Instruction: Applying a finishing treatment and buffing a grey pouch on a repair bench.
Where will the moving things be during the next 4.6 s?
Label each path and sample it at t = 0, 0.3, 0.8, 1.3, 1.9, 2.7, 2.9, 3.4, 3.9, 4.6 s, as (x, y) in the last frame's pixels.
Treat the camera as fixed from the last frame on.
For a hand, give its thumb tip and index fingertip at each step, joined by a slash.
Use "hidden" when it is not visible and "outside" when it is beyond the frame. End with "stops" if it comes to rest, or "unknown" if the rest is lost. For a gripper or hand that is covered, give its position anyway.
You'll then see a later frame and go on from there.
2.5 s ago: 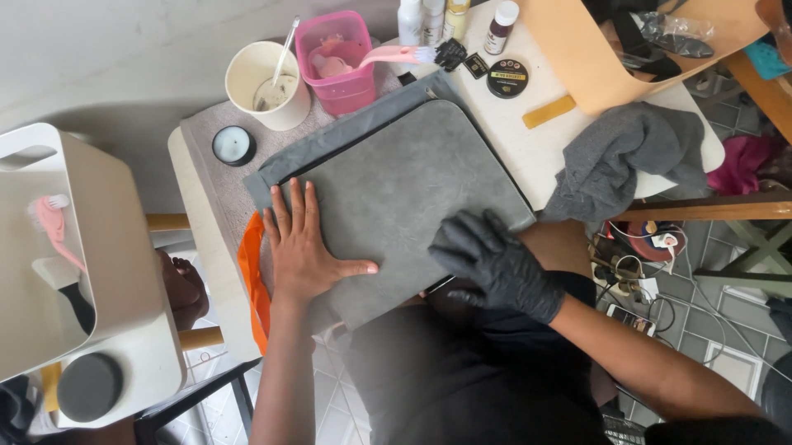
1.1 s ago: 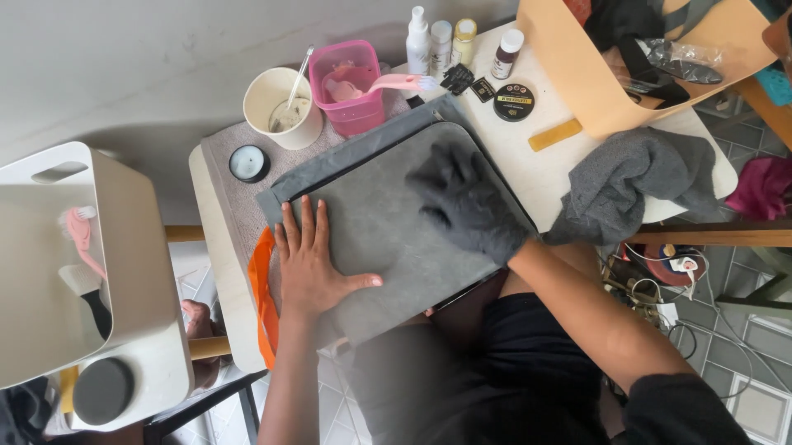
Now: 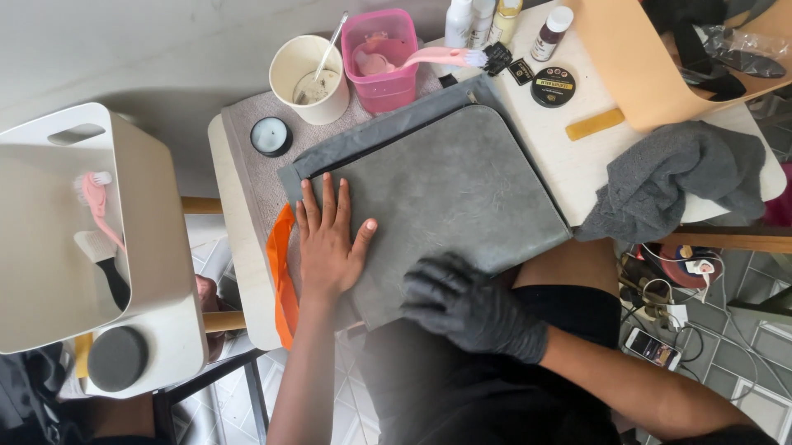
right hand: (420, 315)/(404, 305) (469, 221)/(465, 182) (405, 294)/(387, 265) (402, 295)/(387, 263) (403, 294)/(387, 264) (401, 283)/(382, 251) (400, 282)/(381, 249) (399, 282)/(382, 250) (399, 280)/(382, 247) (387, 251)/(379, 205)

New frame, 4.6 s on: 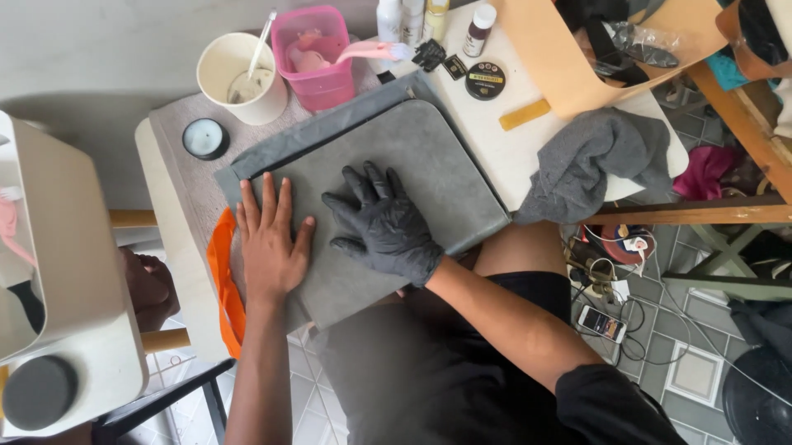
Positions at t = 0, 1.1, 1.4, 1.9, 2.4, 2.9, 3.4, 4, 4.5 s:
round black sponge pad: hidden (380, 230) hidden hidden hidden hidden (399, 210) (418, 185) (418, 185)
left hand: (313, 219)/(287, 181) (302, 218)/(283, 178) (303, 218)/(282, 178) (300, 216)/(282, 178) (300, 216)/(280, 178) (304, 215)/(271, 177) (305, 214)/(272, 178) (375, 142)/(364, 106) (365, 127)/(366, 127)
right hand: (337, 246)/(326, 200) (362, 259)/(351, 213) (331, 293)/(314, 253) (359, 214)/(361, 168) (365, 168)/(368, 124) (374, 153)/(369, 108) (394, 253)/(368, 222) (511, 107)/(506, 69) (583, 66)/(596, 47)

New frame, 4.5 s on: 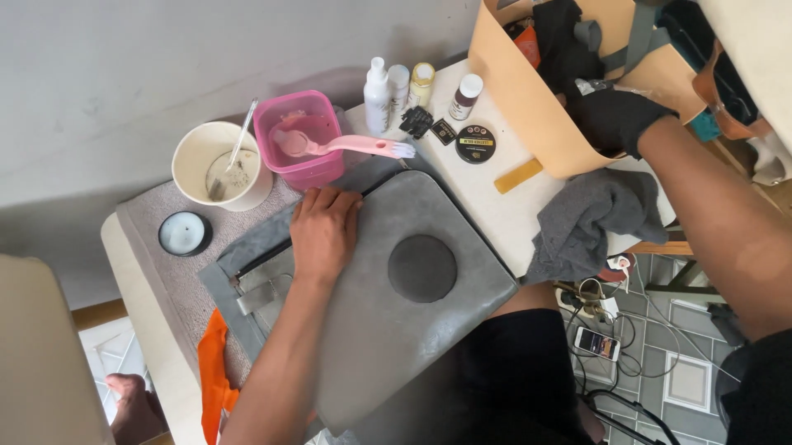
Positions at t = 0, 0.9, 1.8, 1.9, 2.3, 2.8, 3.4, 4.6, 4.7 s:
black-handled thread snips: hidden hidden (503, 212) (446, 216) (409, 220) (433, 179) (426, 178) (435, 171) (427, 183)
left hand: (356, 203)/(356, 201) (356, 205)/(352, 198) (378, 218)/(368, 202) (400, 240)/(384, 205) (408, 237)/(393, 210) (390, 220)/(374, 191) (368, 211)/(361, 192) (364, 213)/(359, 192) (362, 215)/(354, 193)
right hand: (565, 125)/(574, 105) (546, 132)/(552, 122) (505, 210)/(505, 186) (454, 222)/(451, 201) (409, 211)/(406, 203) (430, 190)/(430, 163) (424, 181)/(430, 175) (430, 176)/(434, 177) (427, 183)/(432, 180)

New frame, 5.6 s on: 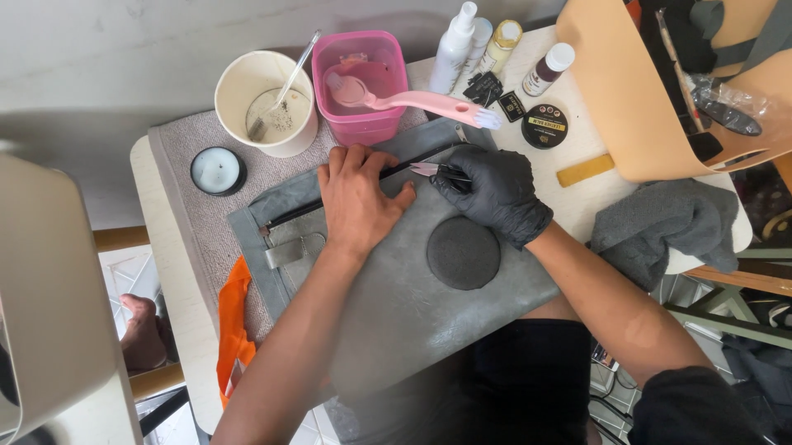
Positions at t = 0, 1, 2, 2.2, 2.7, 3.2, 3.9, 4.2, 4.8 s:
grey leather pouch: (408, 266) (409, 265) (409, 266) (408, 266) (412, 263) (406, 265) (425, 282) (422, 277) (427, 282)
black-handled thread snips: (442, 173) (489, 154) (478, 157) (478, 157) (539, 161) (537, 270) (556, 254) (546, 243) (551, 246)
left hand: (409, 189)/(394, 168) (408, 191)/(405, 163) (408, 190)/(403, 165) (408, 191)/(402, 165) (415, 193)/(421, 156) (487, 191)/(464, 147) (474, 301)/(466, 208) (465, 304)/(471, 209) (455, 290)/(461, 190)
right hand: (433, 179)/(444, 169) (488, 154)/(497, 151) (474, 162)/(487, 157) (473, 159)/(487, 159) (546, 166)/(539, 185) (538, 286)/(532, 252) (563, 262)/(539, 253) (554, 260)/(535, 242) (558, 256)/(534, 251)

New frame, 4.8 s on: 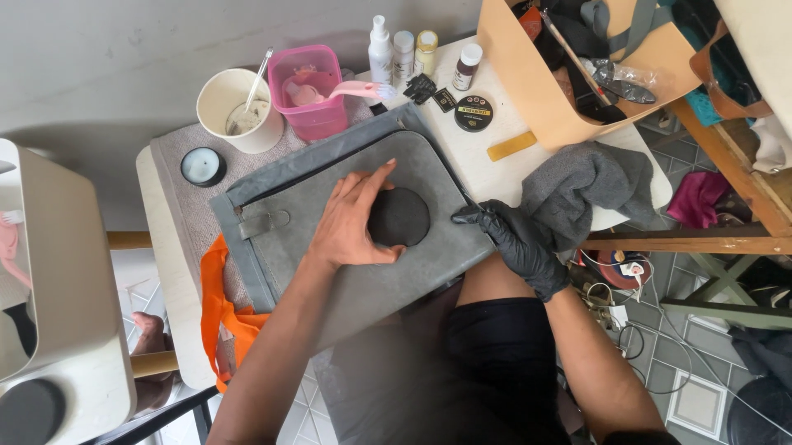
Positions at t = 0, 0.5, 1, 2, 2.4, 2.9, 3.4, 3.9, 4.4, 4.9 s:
round black sponge pad: (397, 218) (395, 214) (395, 216) (390, 211) (389, 206) (388, 203) (389, 201) (386, 196) (441, 197) (409, 255)
black-handled thread snips: (471, 203) (472, 204) (470, 206) (625, 136) (627, 91) (618, 78) hidden hidden hidden hidden
left hand: (400, 252)/(391, 161) (400, 253)/(387, 154) (399, 257)/(390, 157) (394, 246)/(375, 151) (394, 240)/(372, 147) (395, 235)/(375, 148) (396, 232)/(370, 147) (402, 231)/(368, 160) (347, 205)/(314, 146) (302, 173)/(314, 144)
right hand: (476, 208)/(462, 211) (472, 214)/(460, 204) (474, 211)/(459, 211) (618, 153)/(608, 141) (618, 88)/(626, 83) (619, 87)/(625, 77) (615, 97)/(607, 76) (481, 185)/(482, 140) (437, 210)/(428, 188) (398, 286)/(381, 266)

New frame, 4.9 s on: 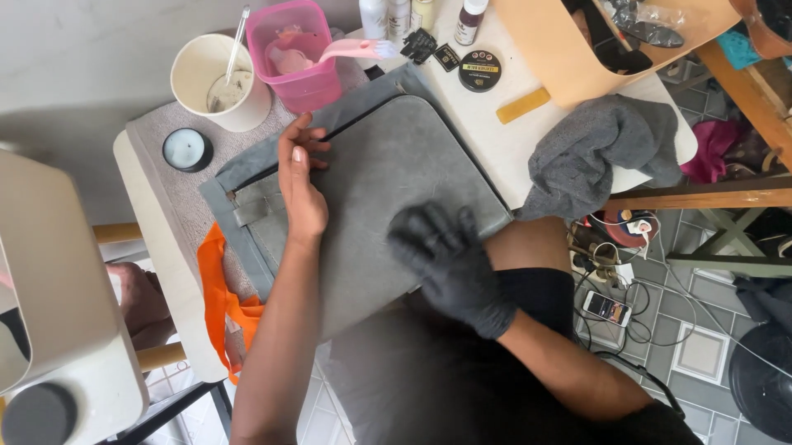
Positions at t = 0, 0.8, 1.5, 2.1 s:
round black sponge pad: (416, 231) (354, 264) (368, 281) (436, 247)
left hand: (295, 150)/(306, 117) (292, 149)/(309, 119) (291, 150)/(312, 123) (288, 148)/(327, 141)
right hand: (407, 265)/(388, 245) (353, 299)/(330, 275) (368, 348)/(345, 292) (423, 257)/(409, 237)

